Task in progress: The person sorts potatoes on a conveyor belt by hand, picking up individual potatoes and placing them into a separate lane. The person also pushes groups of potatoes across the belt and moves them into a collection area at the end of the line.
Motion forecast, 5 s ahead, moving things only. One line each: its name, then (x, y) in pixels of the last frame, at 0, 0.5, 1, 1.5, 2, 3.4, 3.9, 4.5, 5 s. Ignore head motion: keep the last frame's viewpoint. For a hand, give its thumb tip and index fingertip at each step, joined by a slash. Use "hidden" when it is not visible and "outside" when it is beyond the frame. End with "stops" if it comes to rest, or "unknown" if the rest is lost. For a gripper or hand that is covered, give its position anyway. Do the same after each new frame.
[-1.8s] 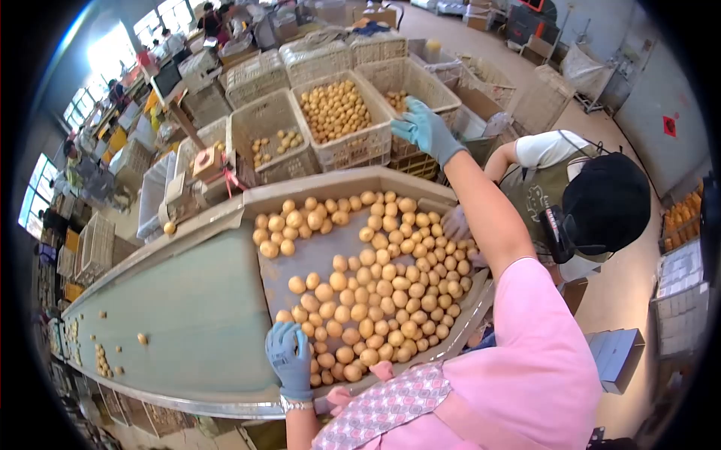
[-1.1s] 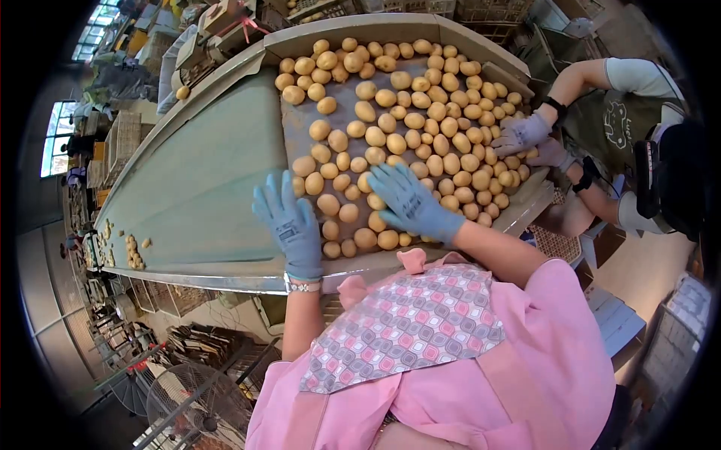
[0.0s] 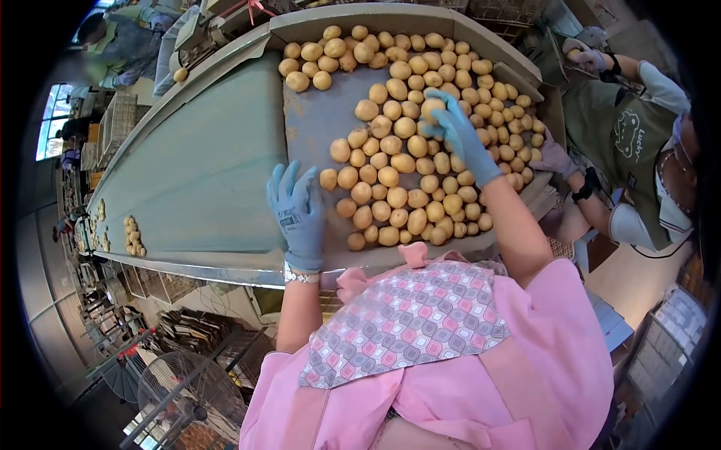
yellow potato: (433, 109) (344, 43) hidden hidden hidden hidden hidden hidden hidden
handful of three potatoes: hidden hidden hidden hidden hidden hidden hidden (323, 165) (342, 182)
left hand: (311, 187)/(314, 169) (324, 187)/(320, 173) (314, 184)/(309, 171) (323, 188)/(324, 174) (325, 190)/(323, 179) (328, 186)/(328, 172) (357, 123)/(353, 111) (303, 170)/(321, 151) (319, 172)/(348, 154)
right hand: (427, 114)/(423, 102) (351, 36)/(343, 47) (377, 195)/(357, 177) (409, 62)/(406, 65) (396, 53)/(406, 44) (385, 82)/(378, 84) (388, 131)/(387, 119) (360, 141)/(353, 126) (358, 195)/(345, 168)

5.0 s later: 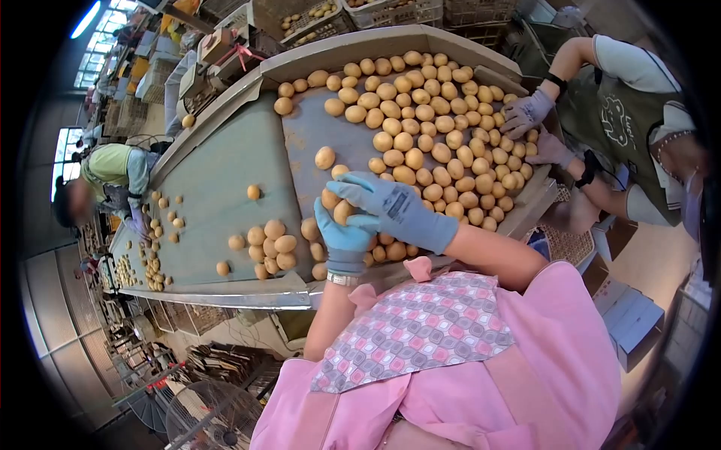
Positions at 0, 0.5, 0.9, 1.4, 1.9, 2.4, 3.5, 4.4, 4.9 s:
handful of three potatoes: (339, 205) (342, 206) (336, 205) (343, 205) (326, 214) (302, 270) (319, 260) stops
yellow potato: hidden hidden (406, 101) (393, 64) hidden hidden hidden hidden hidden
left hand: (319, 198)/(343, 179) (319, 201)/(338, 183) (312, 204)/(328, 186) (319, 203)/(335, 186) (301, 212)/(317, 192) (279, 266)/(294, 244) (293, 254)/(309, 229) (292, 255)/(307, 229) (289, 257)/(302, 231)
right hand: (352, 214)/(336, 191) (421, 167)/(414, 172) (409, 112)/(408, 101) (400, 136)/(390, 129) (384, 167)/(387, 155) (357, 148)/(353, 142) (452, 141)/(457, 127) (370, 175)/(364, 154) (478, 187)/(484, 157)

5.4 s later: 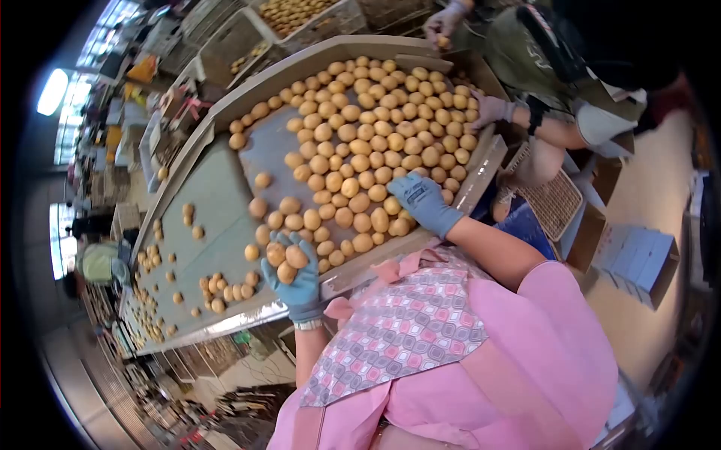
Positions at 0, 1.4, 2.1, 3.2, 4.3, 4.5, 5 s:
left hand: (263, 262)/(272, 236) (266, 275)/(252, 262) (280, 229)/(264, 191) (300, 147)/(303, 139) (294, 246)/(284, 231) stops
right hand: (401, 194)/(395, 189) (409, 205)/(400, 198) (412, 189)/(401, 174) (412, 162)/(432, 113) (316, 75)/(315, 81) (358, 147)/(349, 138) (360, 164)/(351, 168)

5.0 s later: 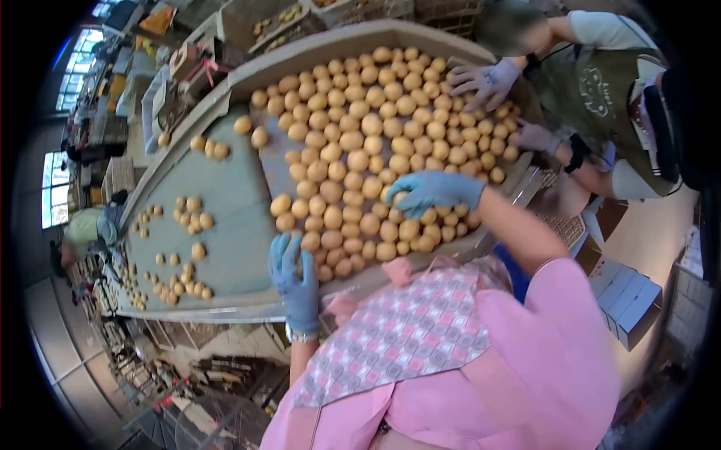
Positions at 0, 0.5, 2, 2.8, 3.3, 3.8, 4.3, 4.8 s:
left hand: (306, 252)/(299, 237) (313, 255)/(306, 241) (298, 200)/(290, 173) (316, 196)/(306, 165) (307, 235)/(293, 208) (306, 230)/(301, 209) (294, 232)/(288, 210) (204, 219)/(192, 206)
right hand: (397, 177)/(384, 177) (406, 195)/(396, 174) (388, 216)/(381, 199) (390, 145)/(395, 100) (355, 122)/(349, 110) (357, 123)/(354, 113) (390, 168)/(380, 149) (395, 221)/(382, 195)

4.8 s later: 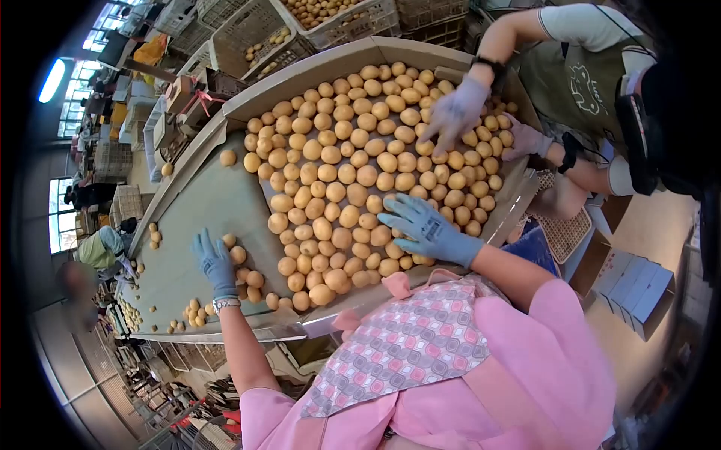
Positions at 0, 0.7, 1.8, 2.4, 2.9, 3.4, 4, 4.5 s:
yellow potato: hidden hidden hidden (331, 180) (388, 140) hidden hidden hidden
left hand: (217, 242)/(205, 229) (300, 159)/(300, 150) (352, 253)/(335, 230) (312, 243)/(306, 228) (308, 187)/(309, 182) (354, 250)/(330, 219) (325, 221)/(308, 187) (320, 209)/(316, 181)
right hand: (399, 232)/(384, 209) (350, 156)/(348, 152) (372, 237)/(358, 244) (332, 194)/(327, 187) (410, 121)/(391, 117) (371, 229)/(369, 225) (377, 221)/(364, 193) (393, 238)/(380, 217)

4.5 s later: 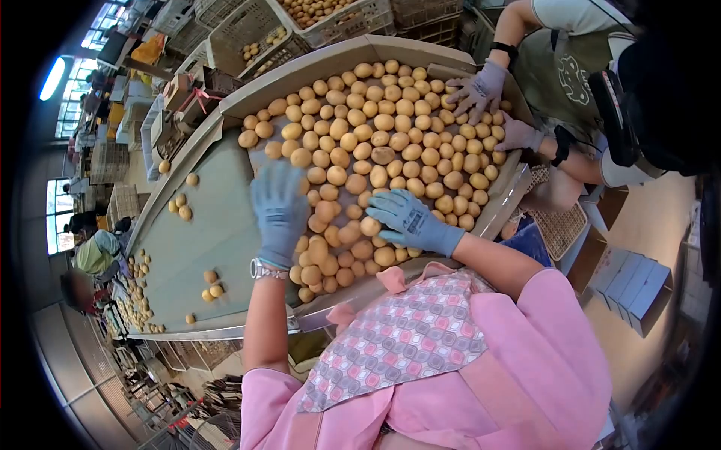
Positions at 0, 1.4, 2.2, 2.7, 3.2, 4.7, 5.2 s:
yellow potato: hidden hidden hidden (345, 114) (363, 111) hidden hidden
left hand: (309, 205)/(305, 177) (330, 228)/(326, 214) (333, 229)/(327, 213) (308, 229)/(307, 213) (336, 231)/(336, 218) (282, 237)/(252, 227) (363, 268)/(370, 258)
right hand: (383, 234)/(369, 213) (392, 154)/(396, 135) (333, 92)/(328, 81) (349, 121)/(347, 114) (357, 123)/(359, 110) (358, 185)/(351, 182) (369, 176)/(363, 176)

